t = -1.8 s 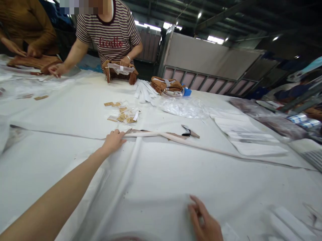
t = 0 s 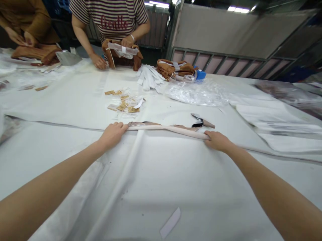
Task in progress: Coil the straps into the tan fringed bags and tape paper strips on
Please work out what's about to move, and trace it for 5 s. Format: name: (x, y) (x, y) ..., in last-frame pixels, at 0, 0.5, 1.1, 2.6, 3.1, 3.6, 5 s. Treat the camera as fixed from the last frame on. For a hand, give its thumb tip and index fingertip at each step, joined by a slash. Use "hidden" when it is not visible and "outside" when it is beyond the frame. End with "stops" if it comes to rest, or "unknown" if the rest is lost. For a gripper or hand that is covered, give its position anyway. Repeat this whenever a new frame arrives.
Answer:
white table cover sheet: (169, 174) (164, 180) (167, 178) (176, 192) outside outside hidden
left hand: (123, 131)/(126, 130) (119, 137)/(122, 140) (119, 138)/(123, 140) (120, 141)/(114, 143) unknown
right hand: (208, 140)/(205, 137) (216, 150)/(210, 148) (219, 153)/(209, 148) unknown

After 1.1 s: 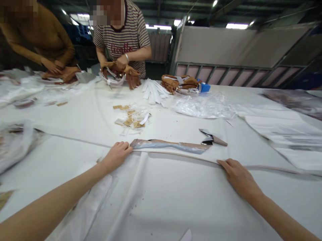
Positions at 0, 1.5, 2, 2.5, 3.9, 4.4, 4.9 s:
white table cover sheet: (174, 194) (184, 211) outside hidden hidden hidden hidden
left hand: (126, 150)/(129, 151) (127, 153)/(122, 155) unknown

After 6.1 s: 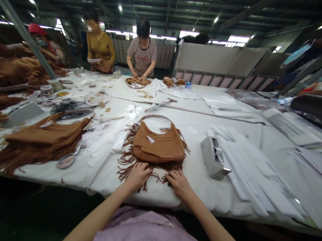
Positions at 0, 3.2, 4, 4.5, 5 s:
white paper strip: hidden hidden (73, 72) (135, 116) (150, 141)
left hand: (149, 174)/(152, 172) (96, 121)/(92, 121) (72, 56)/(75, 63) (126, 86)/(122, 91) (117, 109)/(111, 111)

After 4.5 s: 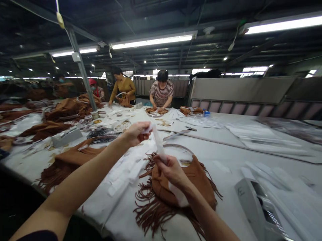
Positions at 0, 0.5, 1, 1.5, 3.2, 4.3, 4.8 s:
white paper strip: (163, 155) (172, 176) (183, 190) (170, 203) (96, 169) (93, 164) (93, 164)
white paper strip: hidden hidden hidden hidden hidden (156, 164) outside
left hand: (152, 124)/(149, 128) (141, 140)/(135, 142) (139, 159)/(136, 160) (131, 176)/(127, 180) (112, 137)/(109, 134) (135, 175)/(136, 182) unknown
right hand: (155, 159)/(155, 163) (211, 212)/(210, 220) (234, 220)/(235, 219) (225, 221)/(227, 225) (139, 159)/(135, 159) (180, 150)/(178, 151) (226, 201)/(227, 196)

